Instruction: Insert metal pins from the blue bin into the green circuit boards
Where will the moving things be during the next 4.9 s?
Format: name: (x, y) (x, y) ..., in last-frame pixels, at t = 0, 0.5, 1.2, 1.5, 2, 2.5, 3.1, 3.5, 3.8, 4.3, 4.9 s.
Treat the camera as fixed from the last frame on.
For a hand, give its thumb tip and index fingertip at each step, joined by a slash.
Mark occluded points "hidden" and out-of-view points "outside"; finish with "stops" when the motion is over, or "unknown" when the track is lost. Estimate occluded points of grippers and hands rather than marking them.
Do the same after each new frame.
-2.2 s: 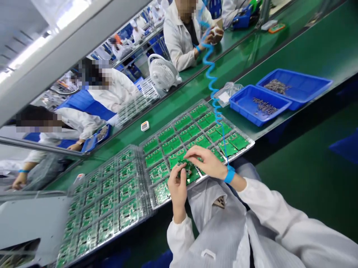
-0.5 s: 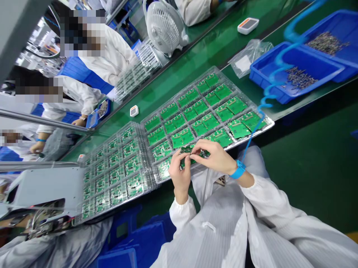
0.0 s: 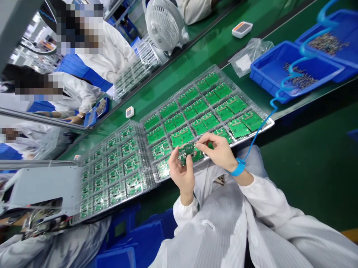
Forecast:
green circuit board: (187, 153) (193, 154) (191, 153) (173, 155) (156, 161) (152, 164) (154, 164) (154, 164) (155, 163) (175, 158) (190, 150)
left hand: (189, 155)/(177, 148) (197, 158)/(187, 153) (192, 155)/(181, 150) (176, 155)/(164, 151) (156, 160)/(145, 157) (152, 162)/(143, 160) (154, 162)/(145, 159) (154, 162)/(146, 159) (154, 162)/(146, 158) (172, 157)/(170, 153) (193, 151)/(196, 151)
right hand: (195, 144)/(196, 147) (195, 143)/(196, 147) (193, 144)/(195, 143) (197, 140)/(199, 139) (207, 133)/(208, 134) (232, 120)/(229, 126) (209, 137)/(208, 136) (209, 139)/(209, 137) (207, 140)/(208, 139) (201, 142)/(203, 143) (196, 151)/(190, 151)

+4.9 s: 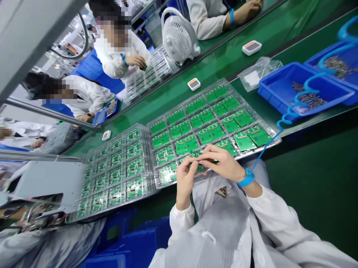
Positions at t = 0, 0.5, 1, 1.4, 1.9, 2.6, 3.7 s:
left hand: (197, 161)/(200, 160) (199, 162)/(199, 165) (199, 161)/(200, 163) (198, 161)/(199, 162) (198, 162)/(199, 162) (200, 165)/(193, 152) (204, 165)/(196, 154)
right hand: (201, 161)/(195, 160) (202, 166)/(195, 163) (201, 163)/(200, 161) (200, 164)/(201, 162) (201, 162)/(201, 162) (204, 151)/(206, 154) (202, 151)/(205, 150)

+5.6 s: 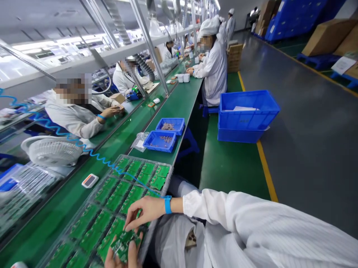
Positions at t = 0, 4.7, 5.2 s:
green circuit board: (125, 244) (113, 232) (112, 227)
right hand: (125, 239)/(127, 227) (173, 125)/(175, 126) (177, 124)/(177, 124)

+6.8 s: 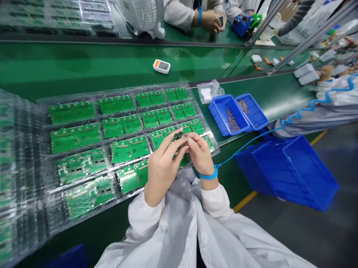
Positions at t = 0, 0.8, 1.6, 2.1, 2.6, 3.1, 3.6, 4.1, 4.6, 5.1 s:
green circuit board: (178, 139) (172, 141) (177, 148) (177, 146) (139, 163) (44, 211) (66, 204) hidden hidden hidden
green circuit board: (128, 179) (128, 179) (128, 179) (128, 179) (128, 179) (128, 179) (128, 179) (128, 179) (132, 177) (140, 174)
left hand: (186, 146)/(188, 138) (180, 144)/(183, 144) (181, 150)/(184, 135) (178, 148)/(181, 132) (143, 165)/(142, 147) (60, 202)/(40, 191) (78, 194)/(69, 188) (125, 167)/(124, 167) (122, 180)/(117, 175) (140, 172)/(136, 170)
right hand: (187, 138)/(184, 140) (183, 145)/(183, 149) (184, 140)/(187, 148) (183, 141)/(186, 144) (161, 152)/(164, 155) (159, 155)/(160, 159) (159, 156)/(160, 161) (158, 159)/(158, 163) (191, 150)/(187, 153) (173, 155)/(171, 153)

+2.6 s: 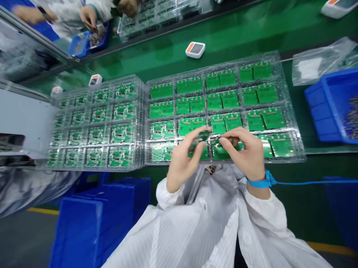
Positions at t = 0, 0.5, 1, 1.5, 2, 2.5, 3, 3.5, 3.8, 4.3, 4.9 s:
green circuit board: (200, 141) (144, 151) (152, 152) hidden hidden hidden hidden hidden hidden hidden hidden
green circuit board: (188, 151) (188, 151) (188, 151) (188, 151) (188, 151) (196, 151) stops
left hand: (203, 143)/(205, 127) (150, 149)/(143, 139) (158, 148)/(154, 143) (187, 141)/(185, 140) (181, 150)/(178, 145) (196, 149)/(193, 146) (189, 145)/(187, 141) (186, 145)/(183, 142) (186, 144)/(184, 141) (187, 144)/(186, 140) (188, 144)/(187, 140)
right hand: (221, 137)/(222, 140) (218, 139)/(217, 144) (217, 139)/(217, 145) (215, 142)/(214, 146) (262, 143)/(255, 145) (230, 143)/(228, 141) (223, 144)/(225, 141) (228, 145)/(227, 144) (230, 146)/(230, 149) (244, 137)/(241, 137) (224, 146)/(223, 145)

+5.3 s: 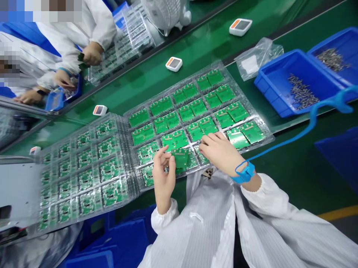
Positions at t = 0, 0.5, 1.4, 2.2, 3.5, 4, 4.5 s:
green circuit board: (179, 159) (179, 160) (183, 145) (190, 141) (194, 146) stops
left hand: (173, 156)/(168, 147) (172, 156)/(167, 147) (177, 141)/(182, 139) (194, 143)/(196, 141) (196, 150)/(195, 139) stops
right hand: (204, 146)/(204, 150) (201, 148)/(198, 150) (198, 135)/(198, 130) (196, 143)/(196, 137) (201, 139)/(205, 144) (199, 138)/(202, 142) (197, 143)/(201, 145)

